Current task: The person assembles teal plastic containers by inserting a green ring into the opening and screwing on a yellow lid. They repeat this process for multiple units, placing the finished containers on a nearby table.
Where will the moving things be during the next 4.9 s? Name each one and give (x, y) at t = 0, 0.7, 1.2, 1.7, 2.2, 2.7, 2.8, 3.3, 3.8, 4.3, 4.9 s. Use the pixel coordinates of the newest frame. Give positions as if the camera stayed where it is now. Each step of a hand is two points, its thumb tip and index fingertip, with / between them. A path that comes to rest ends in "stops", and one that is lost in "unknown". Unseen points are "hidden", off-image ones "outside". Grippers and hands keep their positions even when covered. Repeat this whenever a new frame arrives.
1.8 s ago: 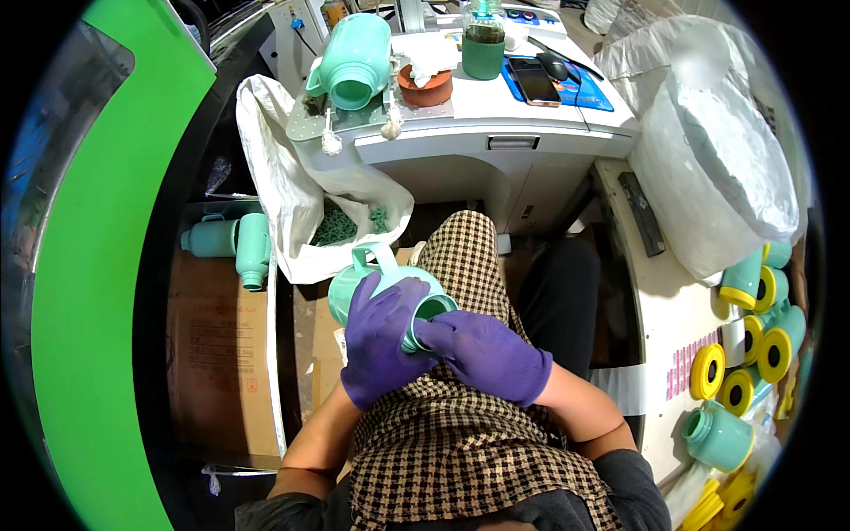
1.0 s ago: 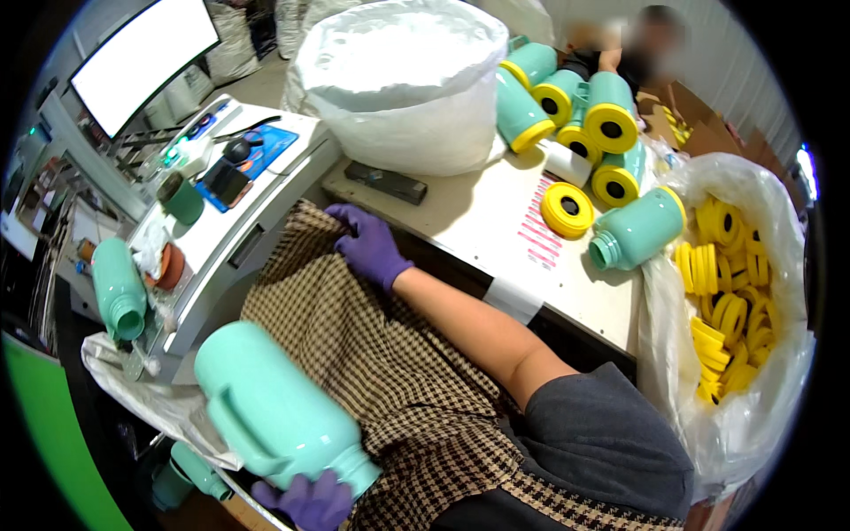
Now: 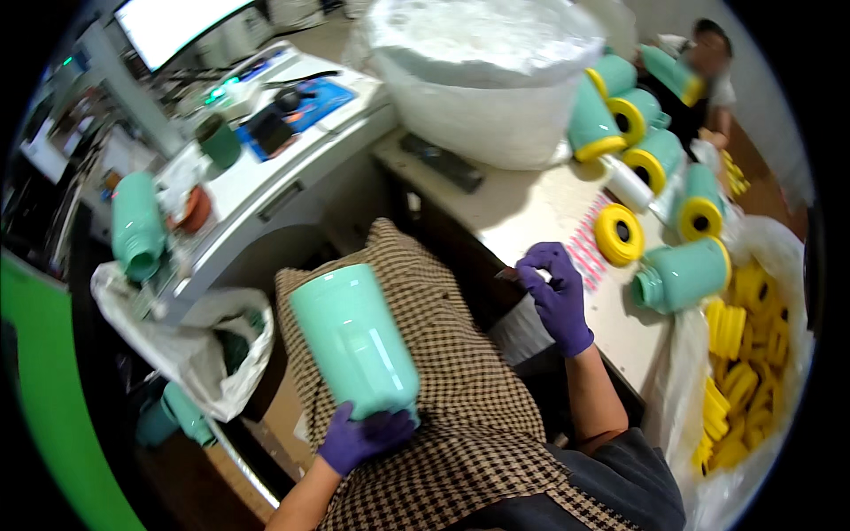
teal plastic container: (356, 345) (348, 349) (231, 358) (158, 438) (85, 361) (119, 234) (123, 228) (127, 219) stops
teal plastic container: (137, 224) (137, 224) (137, 224) (137, 224) (222, 356) (407, 405) (402, 412) (354, 451) (315, 367) (315, 363) (328, 370)
yellow round lid: hidden hidden hidden hidden hidden hidden hidden hidden hidden (756, 326) (756, 200)
red and white sticker: (507, 275) (332, 310) hidden hidden hidden hidden hidden hidden hidden hidden hidden
left hand: (364, 413)/(399, 410) (386, 429)/(401, 424) (221, 437)/(191, 433) (232, 483)/(198, 496) (153, 402)/(121, 417) (166, 248)/(135, 254) (166, 244)/(133, 249) (364, 445)/(350, 372) (239, 388)/(219, 342) (245, 391)/(241, 369) (281, 419)/(241, 403)
right hand: (518, 277)/(522, 271) (341, 294)/(352, 254) (411, 297)/(413, 265) (176, 260)/(154, 260) (324, 380)/(301, 378) (504, 408)/(515, 374) (497, 420)/(502, 386) (396, 481)/(360, 435) (752, 253)/(759, 247) (753, 321)/(762, 321) (750, 217)/(761, 203)

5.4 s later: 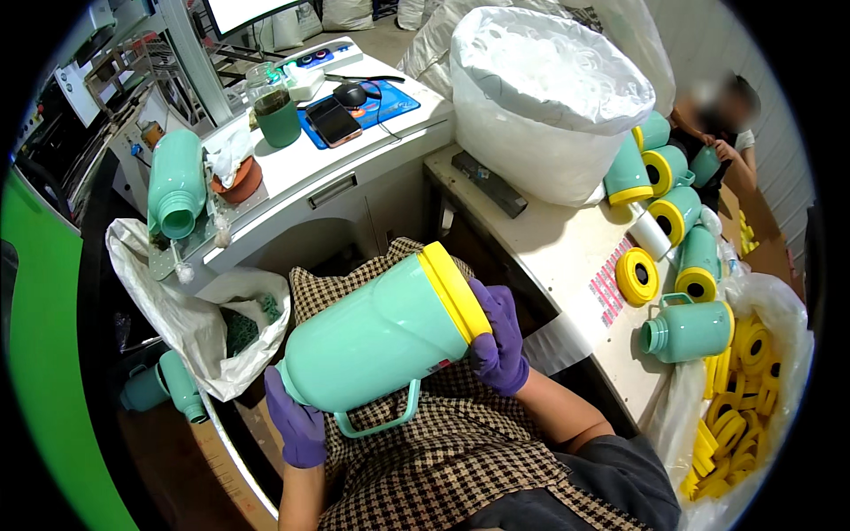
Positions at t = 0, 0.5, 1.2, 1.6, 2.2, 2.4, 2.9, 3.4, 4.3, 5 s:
teal plastic container: (375, 339) (433, 358) hidden hidden hidden hidden hidden hidden hidden (751, 261)
teal plastic container: (182, 385) (182, 385) (182, 385) (182, 385) (178, 369) (175, 406) (208, 468) (310, 382) (293, 376) (300, 409)
yellow round lid: (456, 292) (497, 310) hidden hidden hidden hidden hidden hidden (745, 247) (745, 247)
small teal plastic sprue: hidden hidden hidden hidden hidden hidden (209, 464) (324, 397) (399, 376) hidden
left hand: (307, 383)/(272, 361) (252, 383)/(231, 362) (281, 380)/(266, 356) (191, 407)/(199, 407) (175, 397)/(182, 395) (166, 426)/(167, 423) (218, 457)/(189, 455) (341, 399)/(291, 361) (356, 369)/(317, 338) (305, 420)/(286, 412)
right hand: (474, 340)/(474, 281) (493, 355)/(498, 296) (734, 254)/(731, 241) (606, 251)/(594, 229) (561, 243)/(557, 222) (534, 262)/(527, 246) (469, 318)/(457, 308) (368, 438)/(332, 402) (408, 393)/(390, 369) (263, 289)/(245, 267)

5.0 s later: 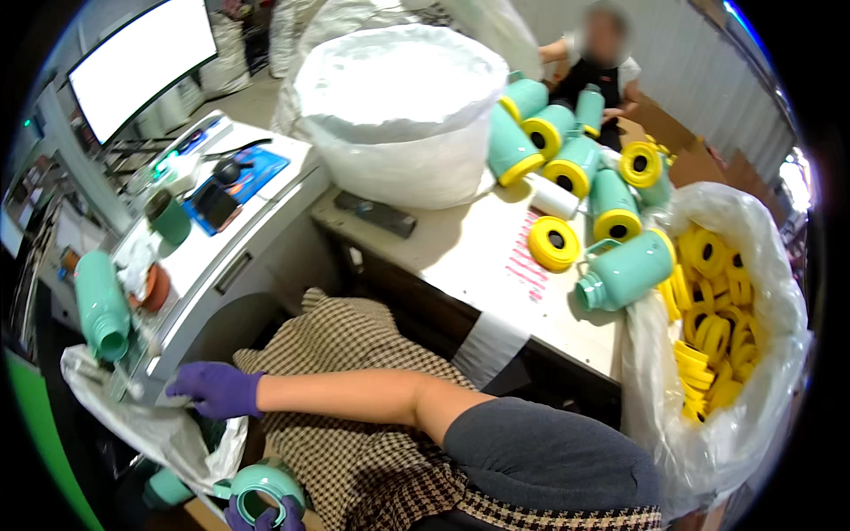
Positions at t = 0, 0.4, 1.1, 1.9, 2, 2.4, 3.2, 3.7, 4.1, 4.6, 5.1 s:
teal plastic container: (102, 304) (102, 304) (102, 304) (102, 304) (102, 304) (102, 304) (102, 304) (102, 304) (102, 304) (106, 337) (385, 393)
teal plastic container: (264, 495) (310, 406) (332, 397) (297, 400) (231, 411) (246, 472) (225, 477) (231, 475) (183, 500) (115, 492) (93, 309)
red and white sticker: hidden hidden (461, 313) (285, 345) (205, 359) hidden hidden hidden hidden hidden hidden
translucent white ring: hidden hidden hidden hidden hidden hidden (275, 462) (293, 460) hidden hidden hidden
left hand: (283, 499)/(264, 498) (337, 488)/(336, 483) (360, 469)/(379, 459) (343, 484)/(340, 467) (305, 492)/(284, 482) (296, 487)/(276, 489) (308, 456)/(252, 444) (308, 454)/(262, 432) (236, 514)/(195, 520) outside (131, 327)/(101, 331)
right hand: (201, 402)/(179, 390) (515, 306)/(517, 297) (473, 315)/(474, 307) (305, 292)/(304, 243) (329, 197)/(328, 163) (446, 63)/(448, 60) (301, 472)/(279, 469) (314, 465)/(292, 468) (237, 457)/(197, 459) (158, 351)/(148, 346) (479, 376)/(488, 354)

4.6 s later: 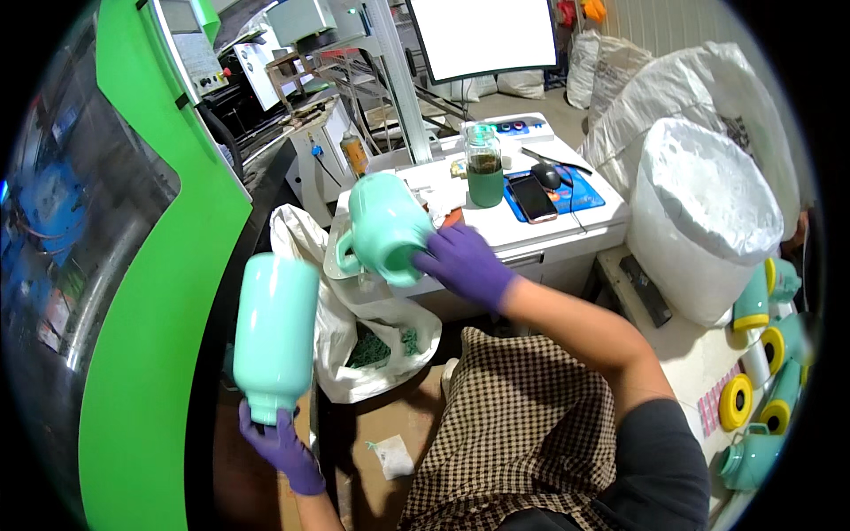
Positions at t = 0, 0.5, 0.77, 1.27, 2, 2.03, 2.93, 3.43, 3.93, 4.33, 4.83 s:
teal plastic container: (388, 228) (604, 430) (597, 450) (551, 454) (505, 404) (506, 408) (632, 412) hidden hidden hidden hidden
teal plastic container: (276, 335) (378, 199) (369, 204) (392, 203) stops
teal plastic container: (287, 355) (287, 355) (287, 355) (287, 355) (287, 355) (287, 355) (287, 355) (287, 355) (287, 355) (287, 355) (274, 370)
yellow round lid: (736, 401) (736, 401) (736, 401) (736, 401) (739, 397) (737, 392) (669, 393) hidden hidden hidden hidden
left hand: (282, 408)/(248, 398) (399, 237)/(367, 219) (403, 240)/(356, 219) (478, 462)/(477, 406) (398, 393)/(405, 378) (397, 397)/(404, 381) (481, 400)/(494, 386) (466, 393)/(478, 376) (327, 419)/(330, 417) (309, 368)/(308, 364) (260, 380)/(252, 382)
right hand: (434, 274)/(430, 264) (651, 461)/(666, 450) (636, 477)/(654, 460) (535, 483)/(542, 431) (725, 405)/(739, 387) (726, 398)/(739, 382) (666, 420)/(664, 382) unknown

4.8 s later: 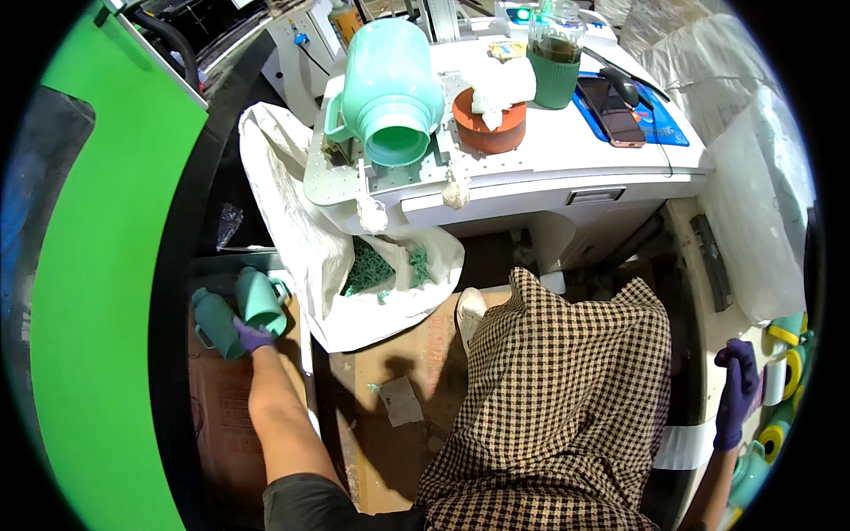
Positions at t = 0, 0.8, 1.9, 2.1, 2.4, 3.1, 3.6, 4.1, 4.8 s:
teal plastic container: (262, 301) (276, 336) (517, 448) (485, 435) (490, 451) (502, 474) (453, 485) (462, 451) (488, 448)
small teal plastic sprue: hidden hidden (513, 439) (522, 447) (533, 459) (545, 456) (419, 291) hidden hidden
left hand: (247, 316)/(240, 317) (279, 364)/(272, 348) (521, 440)/(502, 398) (548, 448)/(539, 428) (540, 451)/(556, 434) (552, 452)/(551, 436) (470, 472)/(418, 455) (457, 454)/(441, 452) (485, 448)/(462, 454)
right hand: (731, 361)/(728, 348) (693, 412)/(691, 403) (513, 493)/(516, 452) (507, 465)/(506, 436) (532, 481)/(515, 444) (553, 454)/(552, 469) (438, 360)/(407, 329) (763, 313)/(779, 302) unknown

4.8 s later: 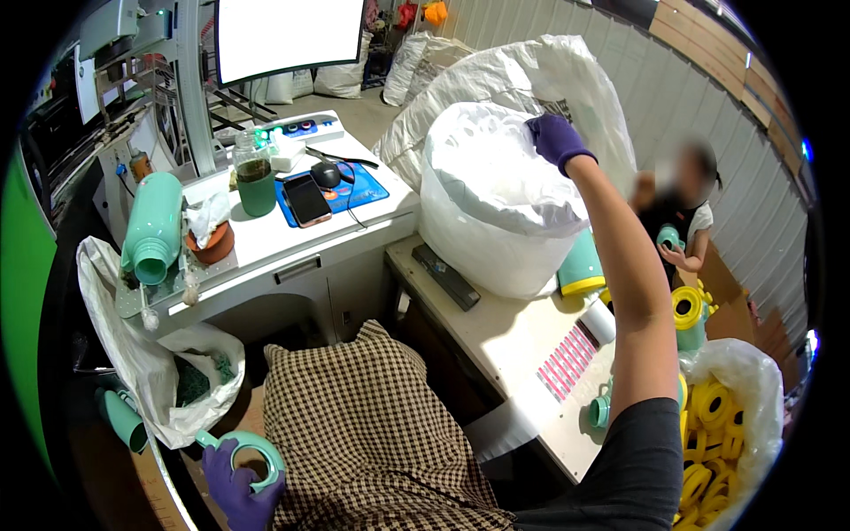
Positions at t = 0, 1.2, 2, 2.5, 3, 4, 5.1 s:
teal plastic container: (154, 227) (154, 227) (154, 227) (154, 227) (154, 227) (154, 227) (208, 357)
teal plastic container: (248, 459) (236, 451) (237, 448) (259, 435) (337, 412) (343, 422) (96, 345)
red and white sticker: hidden hidden hidden hidden (548, 372) (356, 385) hidden
left hand: (279, 478)/(253, 481) (289, 461)/(257, 427) (303, 461)/(274, 422) (311, 455)/(299, 426) (347, 494)/(367, 490) (359, 498)/(372, 493) (132, 418)/(93, 412)
right hand: (526, 134)/(530, 137) (287, 475)/(272, 468) (298, 462)/(278, 461) (322, 494)/(300, 481) (544, 377)/(552, 369) (360, 376)/(364, 373) (304, 404)/(284, 402)

